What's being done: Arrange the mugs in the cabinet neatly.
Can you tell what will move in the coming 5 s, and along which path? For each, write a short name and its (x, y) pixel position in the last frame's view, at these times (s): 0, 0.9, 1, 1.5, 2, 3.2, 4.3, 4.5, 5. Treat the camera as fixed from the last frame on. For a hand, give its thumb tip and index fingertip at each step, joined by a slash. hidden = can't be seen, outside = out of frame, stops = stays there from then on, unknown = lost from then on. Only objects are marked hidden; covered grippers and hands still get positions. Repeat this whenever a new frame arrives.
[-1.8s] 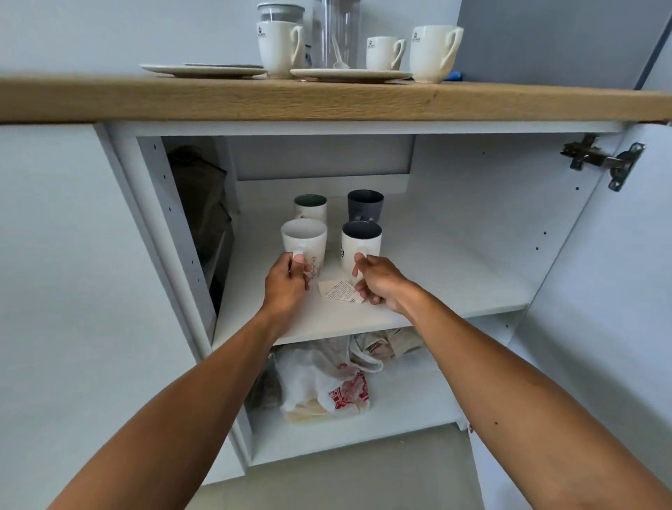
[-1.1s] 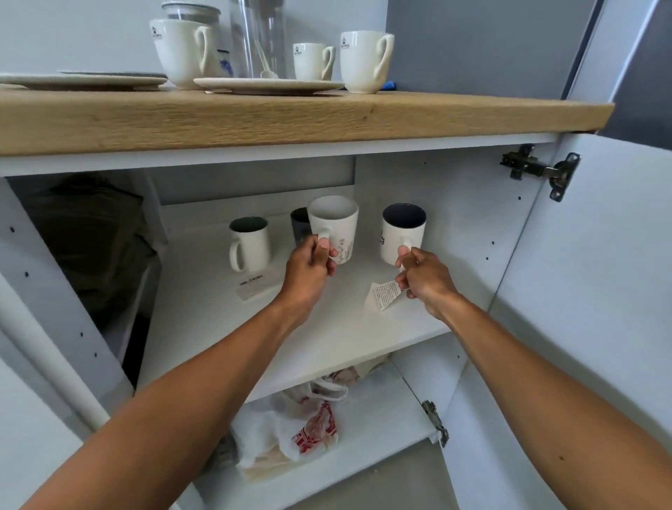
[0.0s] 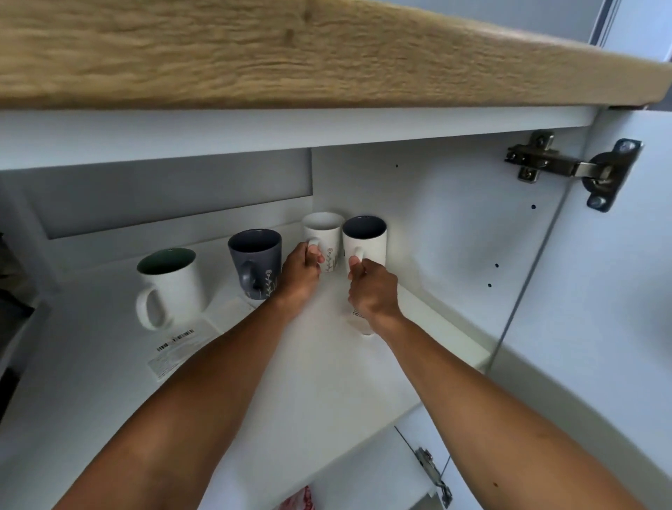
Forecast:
white mug with green interior: (172, 286) (172, 286) (172, 286) (172, 286) (172, 286) (176, 274) (380, 285) (377, 280) (382, 272)
dark gray mug: (256, 262) (256, 262) (256, 262) (256, 262) (256, 262) (278, 261) (440, 298) (431, 291) (428, 284)
left hand: (316, 243)/(322, 261) (310, 246)/(309, 240) (308, 256)/(309, 245) (301, 327)/(294, 292) (176, 369)/(155, 320) (141, 289)/(157, 309) (357, 285)/(359, 305) (354, 282)/(356, 302) (364, 273)/(367, 293)
right hand: (351, 257)/(346, 280) (339, 277)/(345, 281) (342, 278)/(348, 276) (366, 326)/(377, 292) (283, 336)/(298, 292) (262, 284)/(257, 304) (429, 324)/(419, 347) (422, 316)/(413, 340) (403, 299)/(396, 331)

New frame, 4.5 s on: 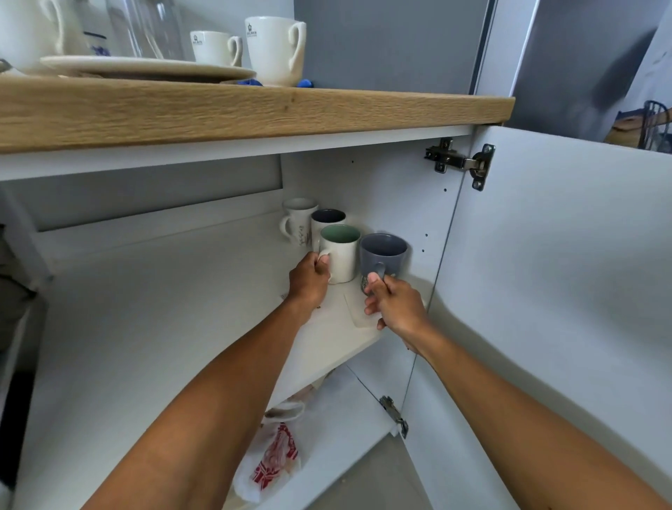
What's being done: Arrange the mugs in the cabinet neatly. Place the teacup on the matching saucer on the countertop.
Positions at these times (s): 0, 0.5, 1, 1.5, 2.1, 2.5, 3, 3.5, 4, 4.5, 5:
wide white teacup: (275, 50) (275, 50) (275, 50) (275, 50) (275, 50) (275, 50) (275, 50) (275, 50) (275, 50) (248, 45) (170, 59)
left hand: (322, 255)/(325, 271) (330, 248)/(333, 264) (339, 252)/(338, 262) (314, 303)/(297, 275) (341, 362)/(291, 288) unknown
right hand: (374, 274)/(368, 294) (360, 263)/(356, 290) (358, 282)/(369, 294) (362, 314)/(375, 282) (430, 315)/(443, 267) unknown

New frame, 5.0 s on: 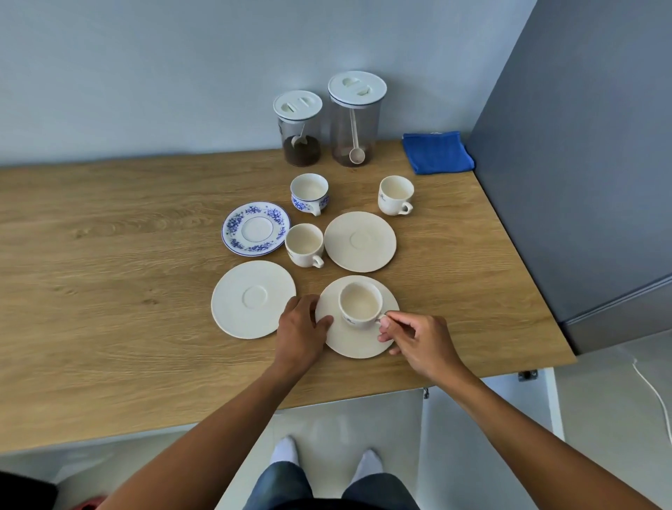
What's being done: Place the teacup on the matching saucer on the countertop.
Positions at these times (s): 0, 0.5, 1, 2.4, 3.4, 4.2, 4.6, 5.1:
white teacup with logo: (304, 244) (304, 244) (304, 244) (249, 285) (242, 280) stops
blue patterned teacup: (310, 192) (310, 192) (310, 192) (310, 192) (307, 191) (279, 193) (251, 219) (255, 219)
left hand: (330, 317)/(319, 299) (326, 314)/(317, 301) (249, 287)/(238, 274) (226, 290)/(221, 281) (221, 236)/(218, 234) (227, 234)/(222, 230) stops
right hand: (385, 320)/(380, 326) (374, 328)/(376, 323) (340, 261)/(341, 260) (272, 291)/(276, 294) (303, 209)/(315, 215) (288, 208)/(287, 210) (264, 230)/(263, 233) (265, 233)/(270, 234)

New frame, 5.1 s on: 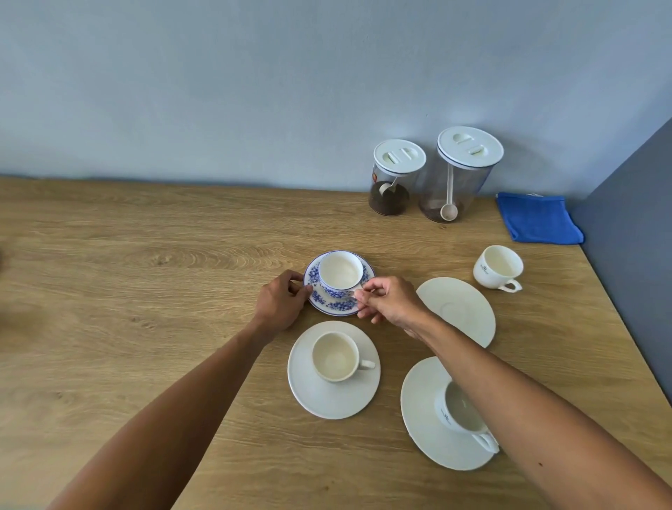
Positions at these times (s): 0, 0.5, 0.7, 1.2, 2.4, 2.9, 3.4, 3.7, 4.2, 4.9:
wide white teacup: (460, 410) (460, 410) (460, 410) (460, 410) (460, 410) (460, 410) (460, 410) (460, 410) (460, 410) (480, 395)
small white teacup: (498, 267) (498, 267) (498, 267) (500, 268) (461, 302) stops
white saucer: (448, 414) (448, 414) (448, 414) (448, 414) (448, 414) (448, 414) (448, 414) (448, 414) (450, 412) (462, 406)
left hand: (310, 287)/(304, 282) (331, 261)/(325, 255) (388, 262)/(381, 255) (435, 303)/(421, 285) (429, 309)/(417, 292) (428, 312)/(416, 296) (433, 339)/(416, 312) (427, 367)/(419, 338) (425, 415)/(413, 367) (442, 415)/(425, 365)
right hand: (354, 294)/(358, 295) (415, 287)/(422, 281) (473, 289)/(480, 284) (522, 285)/(522, 290) (488, 326)/(484, 326) (489, 328)/(485, 319) (498, 367)/(497, 339) (499, 397)/(495, 365) (483, 432)/(488, 376) (490, 434)/(499, 374)

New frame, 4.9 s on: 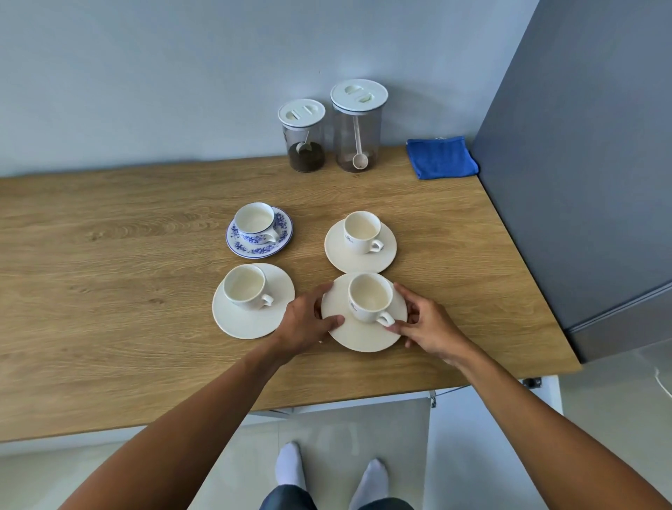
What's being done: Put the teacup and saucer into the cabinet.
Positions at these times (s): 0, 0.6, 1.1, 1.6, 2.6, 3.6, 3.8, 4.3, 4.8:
wide white teacup: (370, 297) (383, 302) (373, 410) outside (373, 352) (368, 280) (368, 273) (370, 267) (369, 277)
white saucer: (364, 313) (378, 318) (366, 420) outside (370, 361) (366, 289) (366, 282) (367, 277) (367, 286)
left hand: (342, 318)/(330, 284) (355, 327)/(339, 289) (335, 433)/(326, 373) outside/(329, 465) (356, 363)/(355, 337) (357, 292)/(350, 271) (357, 285)/(350, 265) (359, 279)/(352, 261) (353, 306)/(345, 280)
right hand: (384, 329)/(395, 283) (402, 332)/(409, 283) (393, 445)/(412, 382) outside/(415, 490) (383, 370)/(395, 343) (376, 294)/(387, 279) (377, 286)/(386, 272) (380, 277)/(388, 272) (376, 301)/(388, 282)

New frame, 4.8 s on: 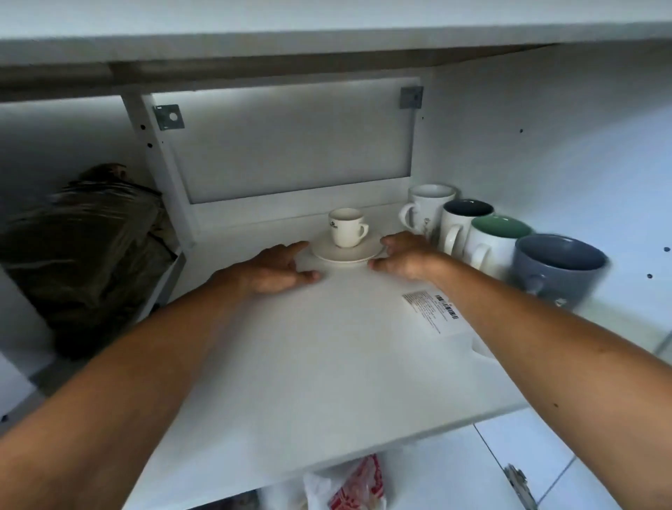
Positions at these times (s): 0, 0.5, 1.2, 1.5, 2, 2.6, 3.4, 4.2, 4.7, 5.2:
left hand: (323, 271)/(307, 242) (316, 334)/(296, 283) unknown
right hand: (366, 264)/(381, 240) (382, 333)/(392, 264) unknown

